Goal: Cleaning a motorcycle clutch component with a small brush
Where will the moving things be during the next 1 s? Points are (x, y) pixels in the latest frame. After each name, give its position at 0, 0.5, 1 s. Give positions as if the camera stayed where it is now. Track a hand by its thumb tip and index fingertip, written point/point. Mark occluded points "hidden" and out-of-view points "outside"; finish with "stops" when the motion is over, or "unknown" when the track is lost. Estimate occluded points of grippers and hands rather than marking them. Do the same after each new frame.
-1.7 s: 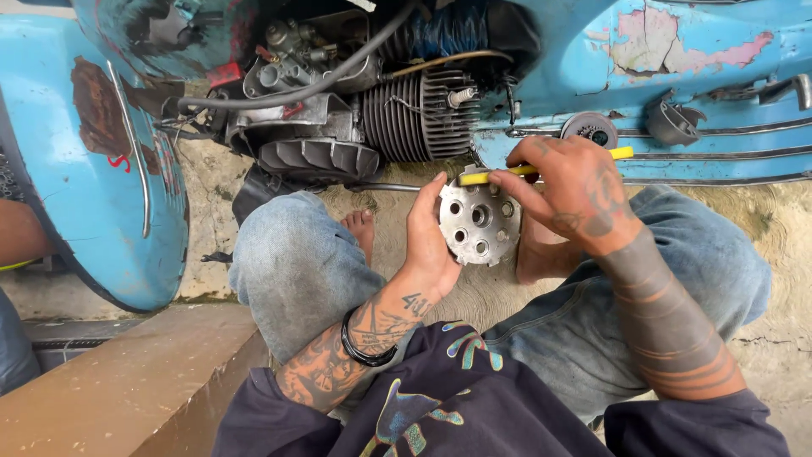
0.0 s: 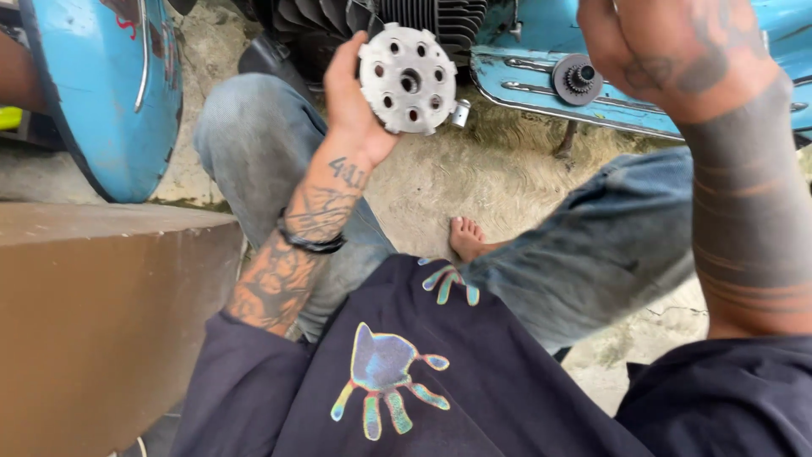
round silver clutch plate with holes: (409, 80) (481, 15) outside
left hand: (361, 36)/(401, 46) outside outside

